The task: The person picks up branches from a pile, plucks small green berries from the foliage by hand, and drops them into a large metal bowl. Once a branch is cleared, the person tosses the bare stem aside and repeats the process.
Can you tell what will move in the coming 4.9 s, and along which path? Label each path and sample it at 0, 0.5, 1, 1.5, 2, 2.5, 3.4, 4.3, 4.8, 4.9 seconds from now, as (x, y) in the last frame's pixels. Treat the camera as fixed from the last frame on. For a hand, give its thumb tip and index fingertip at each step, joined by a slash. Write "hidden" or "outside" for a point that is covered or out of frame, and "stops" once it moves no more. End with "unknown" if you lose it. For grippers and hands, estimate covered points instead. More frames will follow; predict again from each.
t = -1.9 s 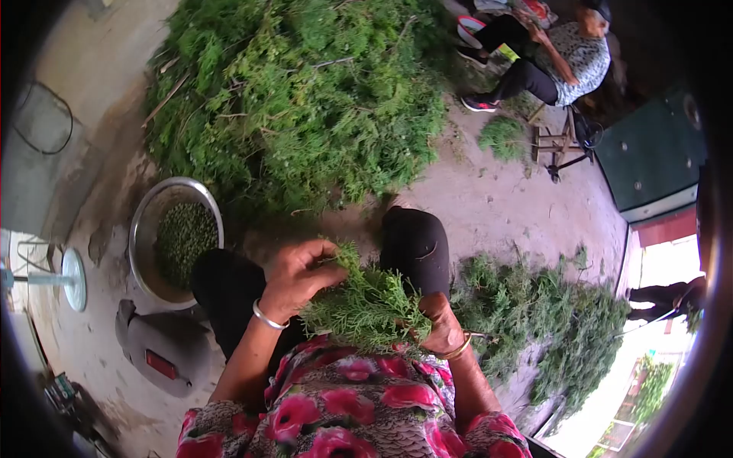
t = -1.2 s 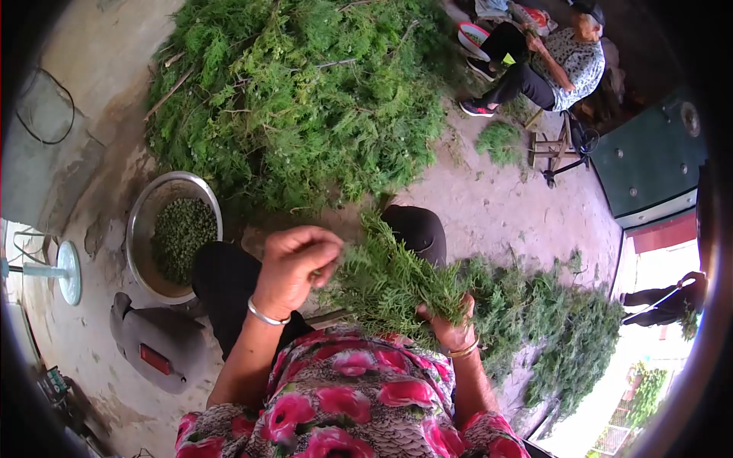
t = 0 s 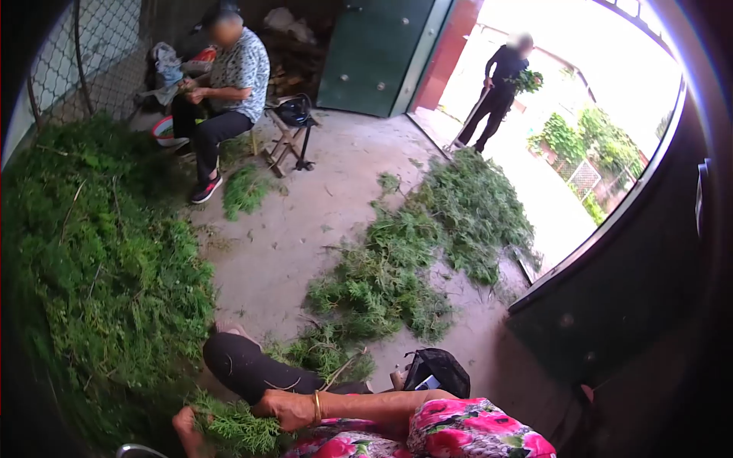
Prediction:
large forked cypress branch: (238, 427) (215, 403) (215, 418) (249, 399) (241, 386) (219, 398) (241, 396) (250, 381) (241, 399) (238, 403)
left hand: (191, 413)/(203, 416) outside unknown
right hand: (279, 423)/(275, 418) (235, 408)/(226, 390) (227, 411)/(222, 392) (267, 397)/(259, 382) (256, 383)/(251, 373) (244, 388)/(237, 375) (254, 386)/(250, 372) (284, 372)/(271, 364) (264, 392)/(260, 387) (263, 395)/(260, 390)

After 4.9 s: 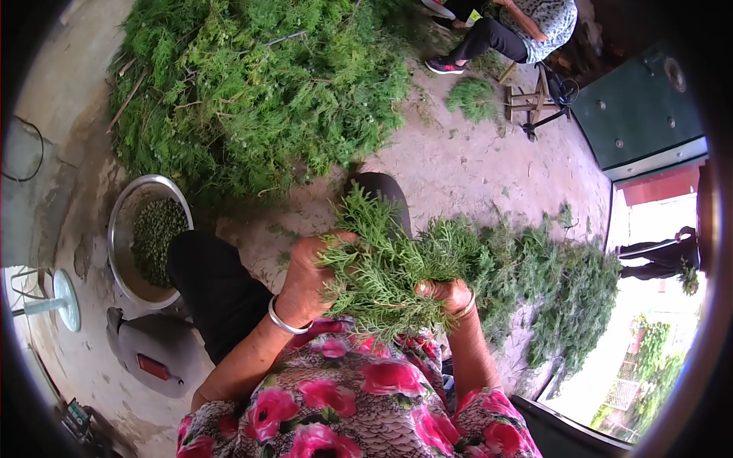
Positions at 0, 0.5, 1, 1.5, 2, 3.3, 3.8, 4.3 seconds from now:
large forked cypress branch: (389, 269) (393, 269) (513, 201) (613, 132) (598, 142) (437, 145) (350, 138) (580, 189)
left hand: (359, 263)/(359, 249) (197, 215)/(210, 216) (141, 226)/(128, 218) (277, 223)/(272, 209) (453, 175)/(455, 176) (381, 154)/(373, 133) (268, 162)/(262, 158) (202, 203)/(201, 204)
right hand: (414, 283)/(406, 273) (428, 279)/(420, 257) (557, 208)/(539, 191) (673, 156)/(659, 136) (629, 184)/(616, 172) (592, 192)/(577, 183) (368, 206)/(372, 222) (590, 256)/(584, 251)

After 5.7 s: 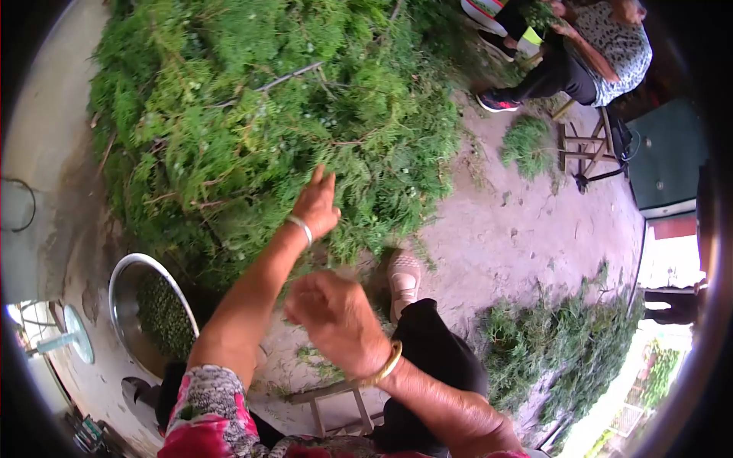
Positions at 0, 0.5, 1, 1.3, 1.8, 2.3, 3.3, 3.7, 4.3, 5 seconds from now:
cypress sprig with pale berries: (366, 143) (377, 190) (227, 256) (190, 287) (186, 269) (181, 279) (188, 280) (181, 280) (210, 266) (188, 279)
left hand: (336, 210)/(329, 172) (341, 222)/(330, 224) (183, 228)/(200, 239) (144, 264)/(152, 253) (147, 267)/(163, 252) (188, 262)/(193, 252) (196, 273)/(200, 261) (179, 267)/(188, 248) (229, 280)/(222, 268) (187, 266)/(191, 258)
right hand: (299, 301)/(299, 297) (308, 307)/(311, 298) (335, 253)/(332, 259) (285, 268)/(280, 258) (254, 272)/(253, 256) (259, 284)/(262, 274) (280, 267)/(288, 263) (304, 250)/(299, 242) (253, 276)/(275, 262) (305, 235)/(298, 248)

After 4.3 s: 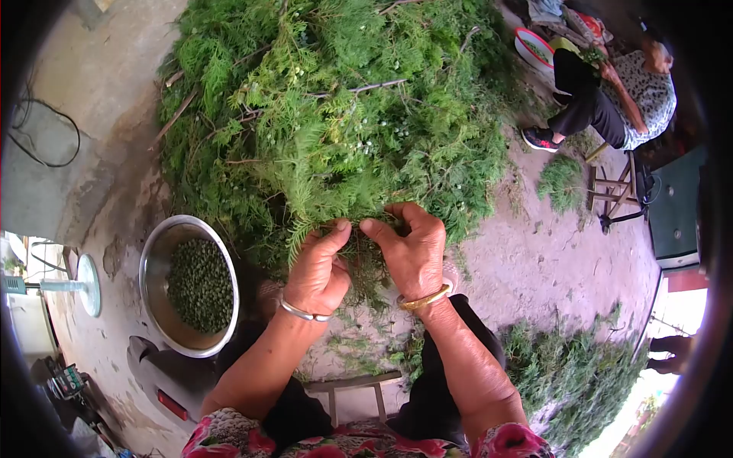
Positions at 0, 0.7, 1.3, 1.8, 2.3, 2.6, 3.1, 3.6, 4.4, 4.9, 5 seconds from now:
cypress sprig with pale berries: (338, 206) (307, 217) (330, 225) (324, 222) (314, 206) (318, 207) (296, 199) (293, 202) (283, 199) (290, 195) (293, 199)
left hand: (346, 223)/(338, 215) (298, 210)/(300, 206) (327, 222)/(331, 214) (321, 218)/(327, 213) (304, 208)/(300, 199) (306, 209)/(310, 203) (286, 202)/(291, 199) (263, 199)/(277, 198) (249, 194)/(269, 192) (254, 191)/(271, 193) (259, 193)/(278, 196)
right hand: (369, 223)/(386, 217) (427, 192)/(419, 201) (358, 252)/(373, 238) (391, 214)/(391, 216) (351, 233)/(358, 237) (366, 226)/(363, 236) (338, 249)/(348, 245) (377, 241)/(375, 239) (351, 252)/(350, 258) (326, 260)/(332, 254) (322, 260)/(328, 250)

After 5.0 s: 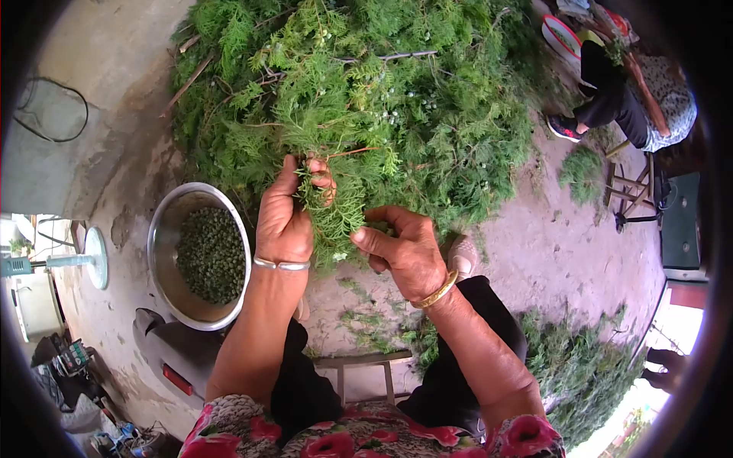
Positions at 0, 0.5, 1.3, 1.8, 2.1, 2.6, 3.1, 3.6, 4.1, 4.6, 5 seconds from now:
cypress sprig with pale berries: (324, 163) (320, 167) (325, 170) (325, 174) (325, 172) (315, 170) (216, 173) (187, 174) (165, 197) (543, 236) hidden
handful of small green berries: hidden hidden (361, 280) (359, 286) (356, 286) (363, 273) (370, 262) (159, 213) hidden hidden hidden
left hand: (286, 155)/(306, 159) (281, 160)/(296, 161) (306, 154)/(323, 155) (311, 156)/(321, 156) (311, 155)/(320, 156) (300, 158)/(301, 154) (189, 157)/(211, 159) (191, 180)/(192, 198) (174, 193)/(182, 198) (257, 209)/(262, 216) (339, 227)/(340, 226)
right hand: (355, 231)/(360, 221) (361, 240)/(361, 238) (349, 236)/(340, 266) (334, 263)/(337, 276) (335, 264)/(332, 271) (339, 269)/(342, 279) (372, 238)/(359, 246) (149, 200)/(151, 175) (146, 210)/(169, 179) (565, 289)/(563, 285) (591, 348)/(585, 343)

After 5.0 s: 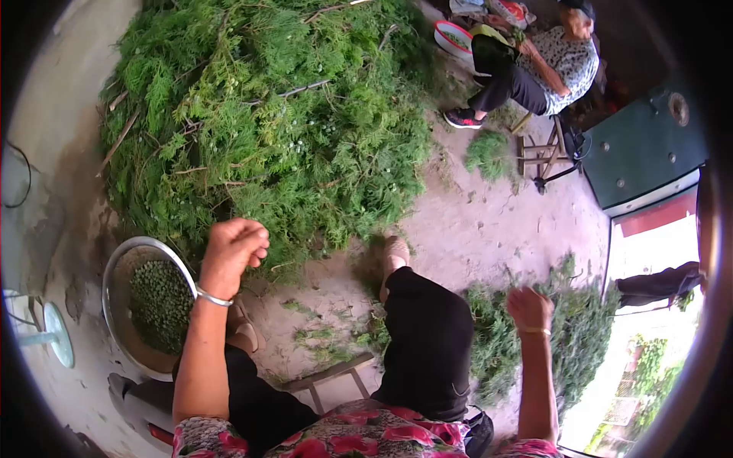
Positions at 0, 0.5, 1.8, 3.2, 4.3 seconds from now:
thin green cypress sprig: hidden (369, 187) (333, 181) (315, 199) (296, 191)
left hand: (264, 233)/(264, 234) (359, 227)/(356, 204) (310, 221)/(309, 229) (303, 200)/(311, 203) (277, 212)/(270, 203)
right hand: (534, 287)/(527, 286) (354, 254)/(358, 239) (339, 216)/(337, 217) (359, 179)/(353, 184) (297, 252)/(305, 235)

